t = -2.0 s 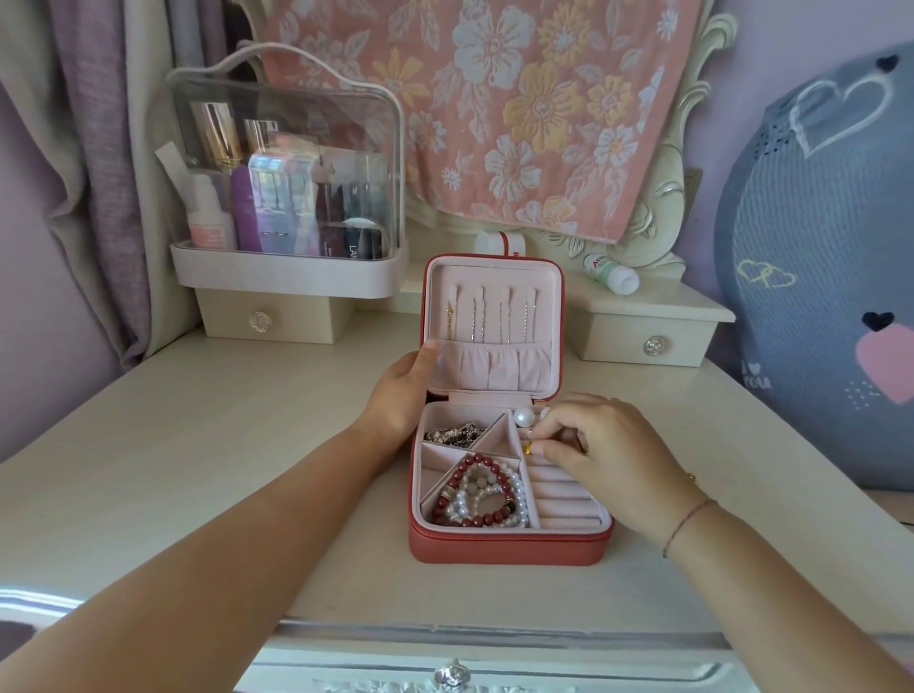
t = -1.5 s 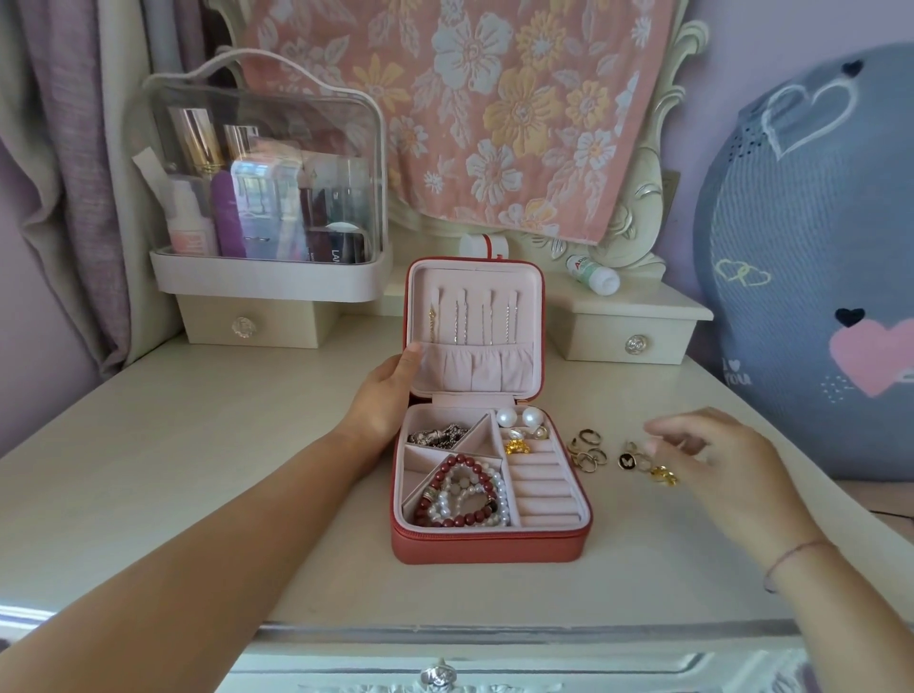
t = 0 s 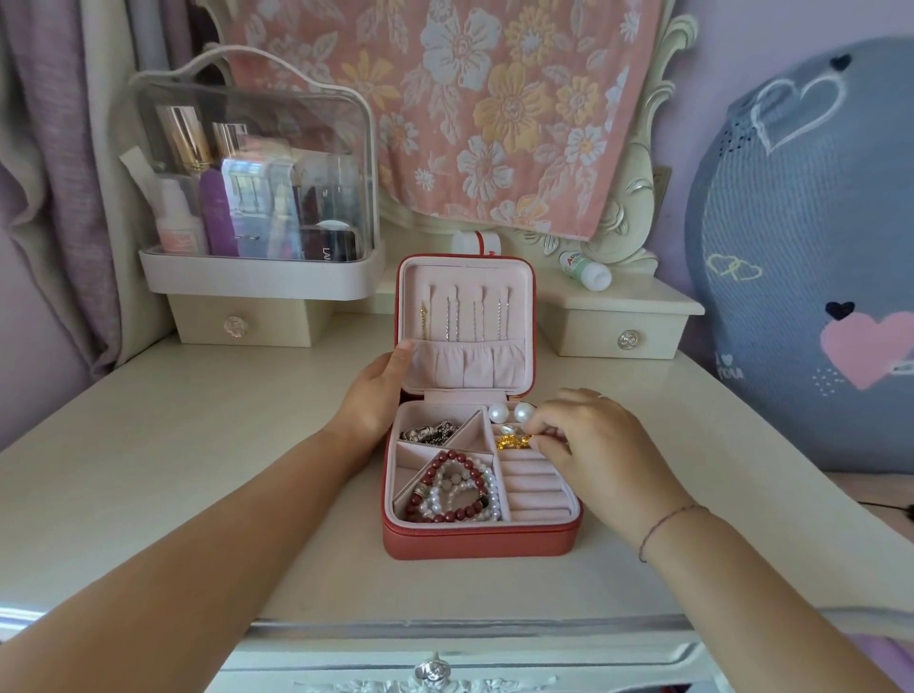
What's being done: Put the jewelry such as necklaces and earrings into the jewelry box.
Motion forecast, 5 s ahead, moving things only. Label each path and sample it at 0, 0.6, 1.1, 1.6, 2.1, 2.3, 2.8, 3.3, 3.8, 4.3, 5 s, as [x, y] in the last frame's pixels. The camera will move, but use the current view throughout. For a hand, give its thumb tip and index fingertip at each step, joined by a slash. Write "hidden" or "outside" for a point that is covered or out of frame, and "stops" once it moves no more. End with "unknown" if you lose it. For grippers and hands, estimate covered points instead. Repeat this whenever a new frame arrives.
round black earring: [618, 455] [618, 455] [608, 451] [597, 446] [508, 455] stops
round black earring: [567, 441] [567, 441] [567, 441] [567, 441] [567, 441] [567, 441] [567, 441] [567, 441] [567, 441] [568, 438] [539, 447]
right hand: [542, 434]/[534, 441] [669, 425]/[654, 415] [613, 454]/[606, 452] [596, 447]/[591, 439] [508, 447]/[503, 441] [508, 442]/[501, 443] [510, 450]/[508, 453] [618, 442]/[601, 433] [627, 424]/[604, 417] [564, 431]/[565, 438] [548, 446]/[530, 444]

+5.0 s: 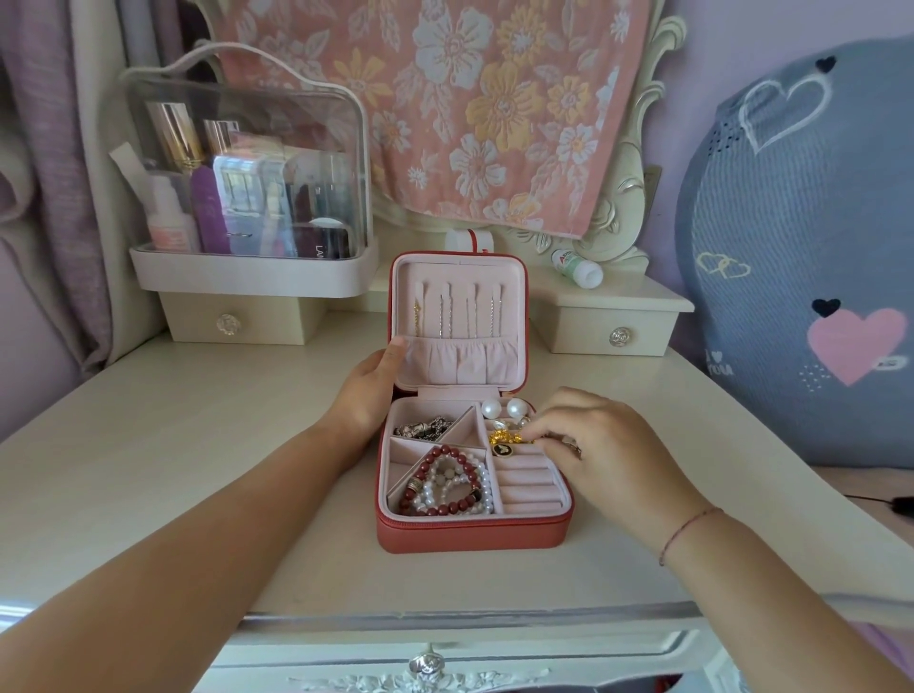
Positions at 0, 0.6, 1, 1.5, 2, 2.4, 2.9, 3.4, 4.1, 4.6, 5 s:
silver gemstone ring: [568, 452] [568, 452] [568, 452] [568, 452] [568, 452] [567, 455] [565, 440] [513, 465] [508, 494] stops
right hand: [541, 440]/[522, 439] [548, 451]/[515, 420] [547, 452]/[511, 414] [588, 414]/[561, 389] [564, 446]/[557, 432] [572, 456]/[578, 455] [567, 440]/[564, 435] [514, 459]/[499, 460] [506, 482]/[495, 493] [512, 495]/[499, 482] [505, 467]/[493, 473]

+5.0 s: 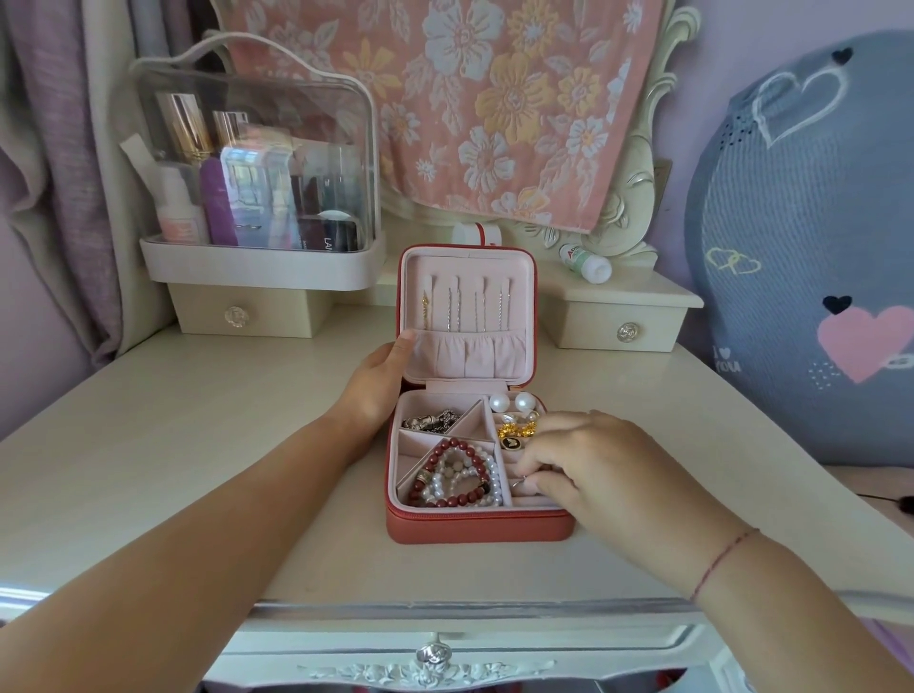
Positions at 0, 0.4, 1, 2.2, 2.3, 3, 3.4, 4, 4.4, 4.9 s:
thin silver ring: [592, 448] [592, 448] [592, 448] [550, 487] stops
dark band ring: [578, 418] [578, 418] [578, 418] [578, 418] [578, 418] [578, 418] [572, 407] [528, 467] [518, 470] [518, 474]
right hand: [515, 460]/[502, 466] [523, 473]/[507, 468] [588, 414]/[581, 408] [549, 489]/[550, 490] [549, 487]/[545, 488] [574, 412]/[562, 402] [577, 396]/[570, 404] [527, 443]/[529, 465] [522, 462]/[515, 461] [565, 412]/[557, 419]

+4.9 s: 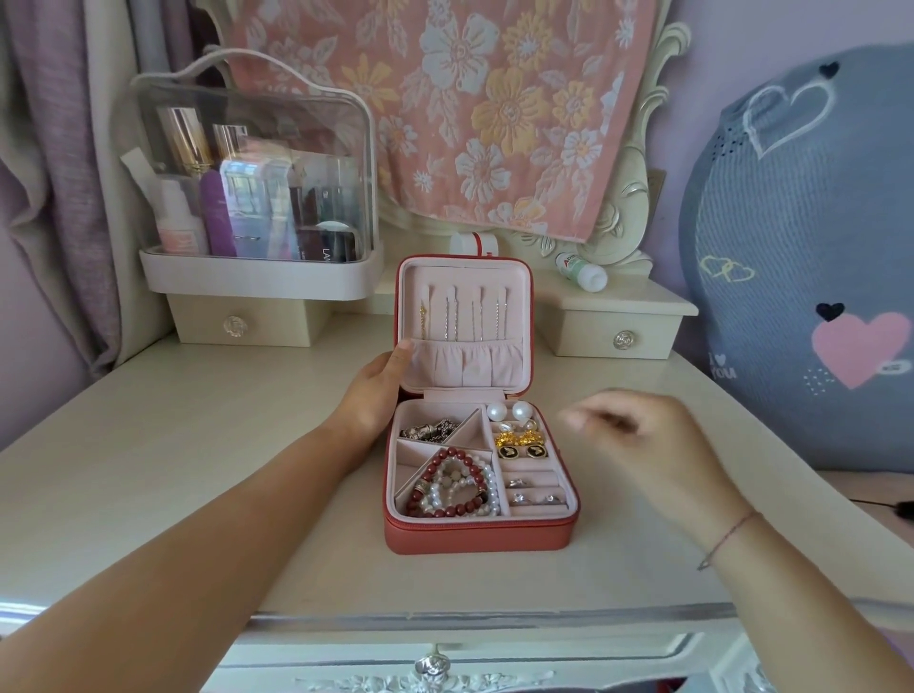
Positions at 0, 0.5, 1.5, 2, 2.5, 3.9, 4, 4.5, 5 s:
rose gold ring: hidden [636, 451] [544, 477] stops
small heart stud earring: hidden [617, 437] [617, 437] [617, 437] [617, 437] [505, 460] [504, 461] [511, 464] [513, 464]
right hand: [561, 421]/[554, 428] [643, 439]/[635, 432] [546, 471]/[549, 479] [555, 483]/[531, 487] [619, 442]/[608, 434] [510, 462]/[505, 458] [508, 462]/[503, 460] [520, 462]/[503, 463] [602, 398]/[586, 392]

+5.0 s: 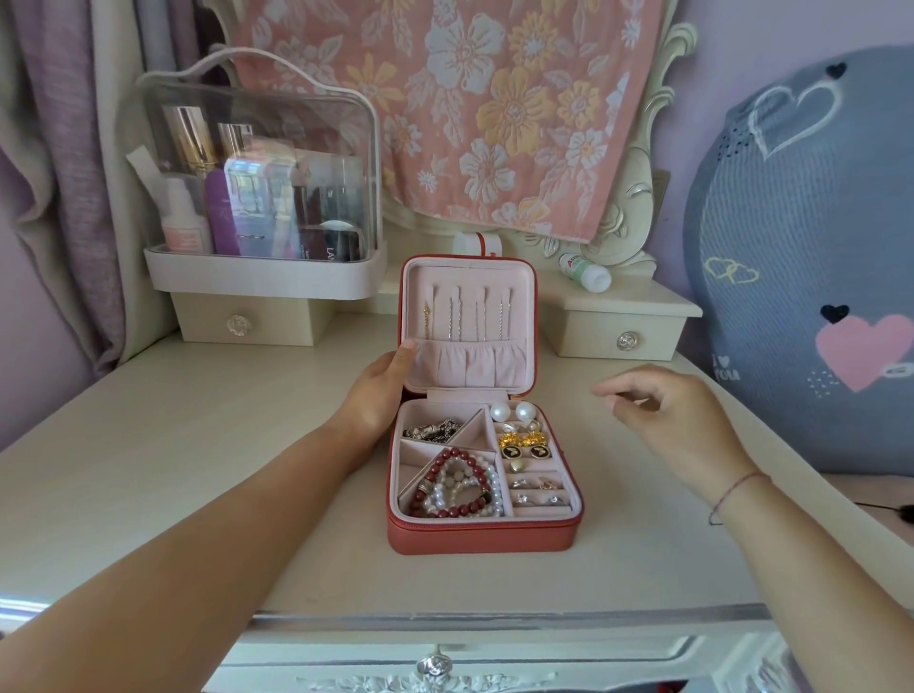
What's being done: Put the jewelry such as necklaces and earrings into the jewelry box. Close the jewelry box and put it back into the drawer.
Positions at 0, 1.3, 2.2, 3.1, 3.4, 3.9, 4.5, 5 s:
red jewelry box: [478, 434] [478, 434] [478, 434] [478, 434] [478, 434] [486, 433] [483, 466] [412, 460]
small stud earring: hidden [551, 443] [536, 461] [541, 466] [541, 466] [541, 466] hidden hidden
left hand: [412, 334]/[432, 355] [411, 336]/[433, 354] [412, 336]/[433, 353] [408, 334]/[436, 355] [387, 320]/[432, 327] [365, 344]/[416, 333] [424, 434]/[412, 393] [354, 393]/[372, 388]
right hand: [606, 399]/[591, 393] [556, 440]/[535, 432] [559, 488]/[540, 483] [566, 437]/[544, 437] [567, 353]/[546, 358] [603, 354]/[552, 350] [559, 455]/[535, 425] [522, 481]/[509, 457]

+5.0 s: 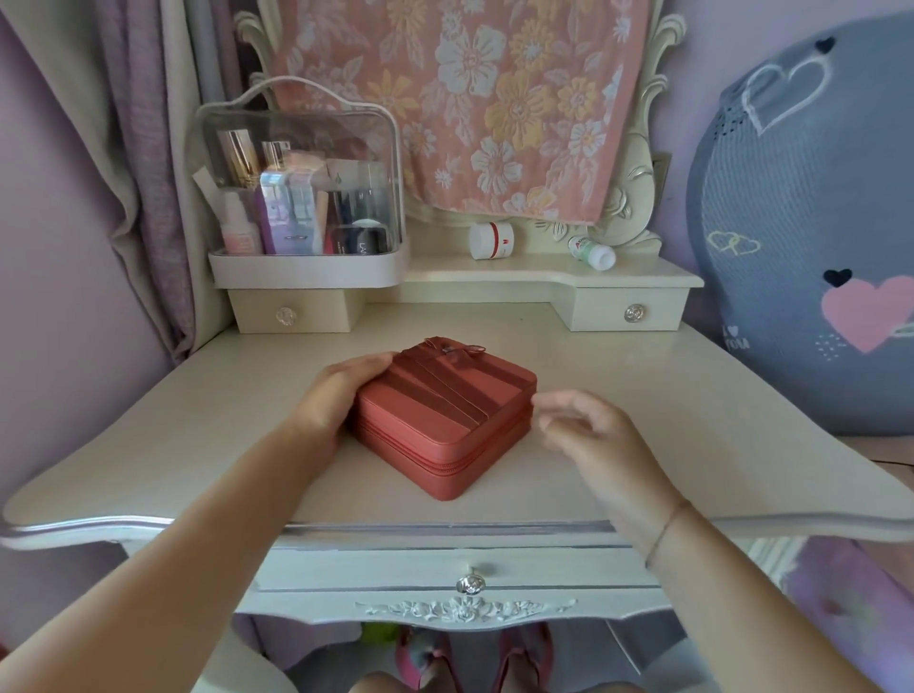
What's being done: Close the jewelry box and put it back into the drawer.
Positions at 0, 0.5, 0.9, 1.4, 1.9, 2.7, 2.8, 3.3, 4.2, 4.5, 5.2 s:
red jewelry box: [443, 416] [446, 416] [446, 416] [445, 418] [447, 415] [479, 412] [480, 409] [482, 411] [522, 405] [522, 404] [515, 408]
left hand: [392, 361]/[406, 357] [405, 375]/[411, 350] [402, 374]/[414, 358] [403, 375]/[415, 358] [403, 375]/[415, 359] [393, 424]/[414, 403] [413, 453]/[406, 421] [408, 457]/[403, 466] [483, 459]/[476, 463] [432, 408]/[427, 415] [400, 368]/[409, 372]
right hand: [535, 423]/[523, 404] [535, 395]/[516, 395] [537, 391]/[530, 405] [530, 433]/[526, 444] [421, 492]/[414, 495] [405, 439]/[397, 441] [445, 423]/[433, 421] [454, 433]/[458, 403] [479, 420]/[482, 379] [482, 420]/[483, 383] [549, 371]/[551, 339]

